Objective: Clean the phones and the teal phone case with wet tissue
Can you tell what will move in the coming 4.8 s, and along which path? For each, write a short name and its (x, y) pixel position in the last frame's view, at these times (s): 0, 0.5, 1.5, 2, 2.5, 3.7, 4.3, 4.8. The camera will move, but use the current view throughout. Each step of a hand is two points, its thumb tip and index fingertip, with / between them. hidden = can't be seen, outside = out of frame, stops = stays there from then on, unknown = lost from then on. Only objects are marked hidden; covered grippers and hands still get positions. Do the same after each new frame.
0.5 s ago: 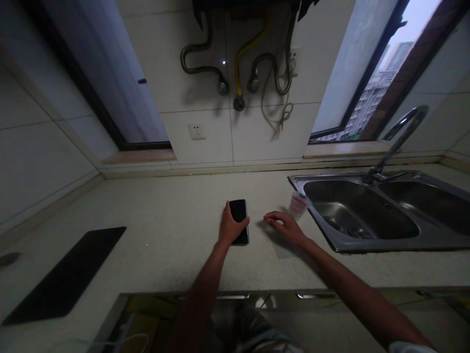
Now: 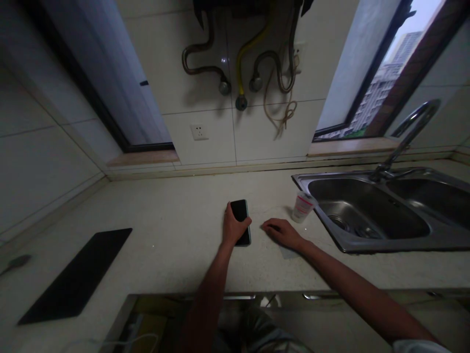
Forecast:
smartphone with black screen and white back: (240, 220) (239, 220) (238, 221) (236, 221) (236, 223) (247, 233) (250, 231) (255, 235)
left hand: (248, 217)/(229, 201) (246, 217)/(226, 202) (248, 216)/(225, 203) (243, 215)/(225, 204) (245, 216)/(224, 205) (238, 213)/(236, 213) (240, 211)/(240, 211) (245, 213)/(245, 215)
right hand: (266, 227)/(262, 229) (266, 229)/(262, 230) (267, 232)/(263, 231) (267, 232)/(263, 230) (280, 234)/(274, 230) (258, 251)/(255, 245) (260, 251)/(260, 245) (267, 260)/(267, 247)

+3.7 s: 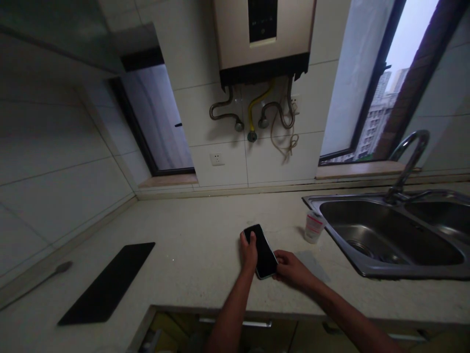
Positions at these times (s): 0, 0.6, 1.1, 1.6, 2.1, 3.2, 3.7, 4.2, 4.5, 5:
smartphone with black screen and white back: (261, 251) (264, 249) (269, 253) (272, 246) (267, 240) (270, 241) (267, 239) (271, 229) (271, 230) (269, 234)
teal phone case: (262, 252) (265, 250) (270, 254) (274, 246) (269, 241) (272, 242) (272, 239) (276, 229) (278, 231) (271, 232)
left hand: (252, 231)/(249, 231) (253, 228)/(253, 230) (258, 230)/(259, 234) (262, 223)/(264, 230) (260, 221)/(262, 228) (257, 220)/(262, 229) (258, 220)/(259, 224) (286, 243)/(267, 224) (286, 250)/(271, 227) (280, 250)/(278, 238)
right hand: (273, 269)/(269, 264) (274, 268)/(274, 264) (282, 279)/(281, 266) (282, 264)/(286, 262) (280, 259)/(273, 251) (279, 262)/(279, 253) (280, 259)/(273, 250) (283, 249)/(273, 237) (282, 253)/(272, 239) (278, 256)/(272, 231)

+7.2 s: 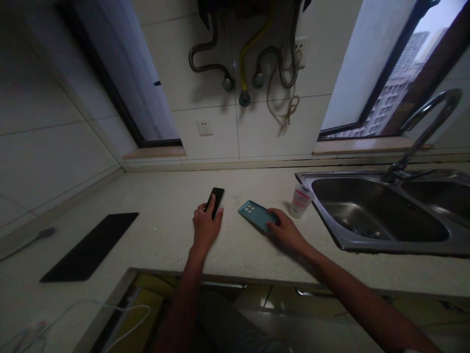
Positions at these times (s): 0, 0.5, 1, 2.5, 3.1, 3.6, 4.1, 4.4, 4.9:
smartphone with black screen and white back: (214, 204) (221, 218) (216, 218) (212, 226) stops
clear plastic bottle with pink label: (300, 201) (300, 201) (300, 201) (301, 186) (282, 200) (280, 201) (281, 201) (293, 192) (306, 195)
white wet tissue: (283, 240) (283, 240) (283, 240) (283, 240) (283, 240) (283, 240) (283, 240) (283, 240) (283, 230)
left hand: (220, 208)/(213, 196) (226, 225)/(218, 215) (224, 225)/(216, 215) (272, 190)/(270, 192) (262, 192)/(265, 197) (259, 197)/(264, 200) (251, 197)/(257, 198) (249, 191)/(254, 194) (282, 233)/(278, 229)
right hand: (269, 222)/(266, 210) (262, 234)/(260, 221) (261, 236)/(263, 236) (298, 188)/(295, 186) (286, 199)/(283, 198) (285, 200)/(283, 200) (292, 197)/(288, 197) (300, 191)/(299, 190) (312, 184)/(307, 186)

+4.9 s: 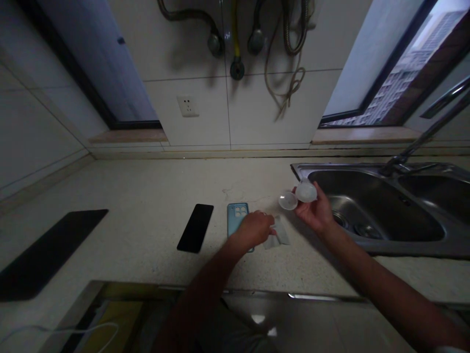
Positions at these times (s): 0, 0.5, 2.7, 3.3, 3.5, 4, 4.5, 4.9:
clear plastic bottle with pink label: (305, 192) (317, 181) (291, 195) (296, 196) (294, 199) (306, 187) (303, 190) (303, 190)
white wet tissue: (277, 232) (265, 211) hidden (264, 226) (264, 228) (267, 218) (260, 208) (268, 209)
left hand: (275, 234)/(271, 229) (264, 206)/(262, 200) unknown
right hand: (312, 181)/(307, 182) (312, 187)/(318, 176) (302, 188)/(298, 186) (286, 203)/(289, 191) (284, 205)/(285, 198) (296, 193)/(304, 186) (315, 195)/(319, 189) (274, 211)/(282, 227)

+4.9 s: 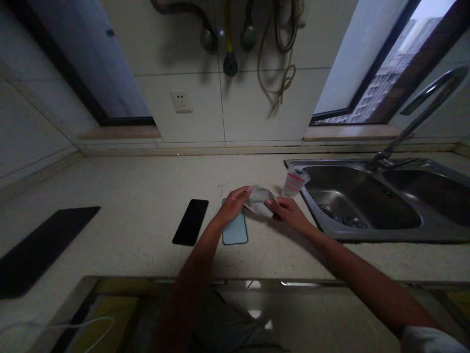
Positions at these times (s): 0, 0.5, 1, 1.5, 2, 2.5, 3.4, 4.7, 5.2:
teal phone case: (236, 225) (233, 225) (239, 213) (252, 232) (255, 234) (241, 213) (249, 205) (250, 204) (257, 210)
white wet tissue: (259, 201) (262, 214) (258, 211) (275, 189) (250, 209) (243, 223) (249, 204) (249, 219) (251, 212)
left hand: (251, 188)/(256, 192) (238, 206)/(231, 205) (231, 188)/(240, 189) (241, 190)/(254, 195) (232, 188)/(252, 190) (215, 182)/(233, 182) (234, 187)/(261, 192) (238, 189)/(262, 200) (252, 193)/(269, 204)
right hand: (266, 203)/(274, 218) (264, 203)/(263, 206) (265, 204)/(259, 204) (281, 194)/(277, 191) (249, 234)/(238, 228) (249, 246)/(242, 245) (258, 215)/(248, 209) (251, 233)/(250, 236) (256, 222)/(248, 222)

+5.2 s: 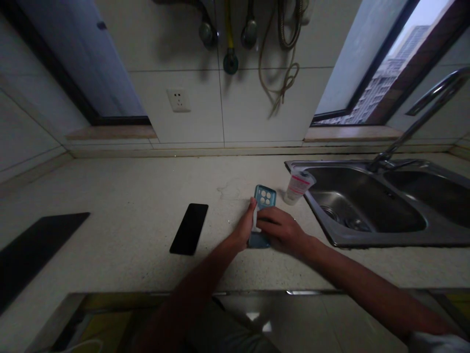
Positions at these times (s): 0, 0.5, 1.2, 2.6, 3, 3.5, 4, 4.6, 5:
teal phone case: (262, 216) (265, 223) (255, 215) (248, 209) (244, 206) (242, 207) (257, 216) stops
white wet tissue: (256, 218) (271, 201) (257, 224) (248, 232) (254, 225) (254, 225) (264, 199) (257, 204) (259, 201)
left hand: (256, 197)/(274, 208) (256, 200)/(278, 217) (250, 194)/(266, 204) (234, 193)/(258, 198) (230, 194)/(253, 197) (229, 193)/(251, 195) (246, 197)/(266, 203) (249, 200)/(265, 208) (247, 198)/(270, 208)
right hand: (261, 229)/(253, 229) (276, 200)/(272, 198) (259, 232)/(263, 234) (255, 240)/(247, 240) (258, 239)/(249, 237) (258, 235)/(253, 234) (270, 203)/(263, 200) (262, 207)/(256, 206) (267, 200)/(259, 198)

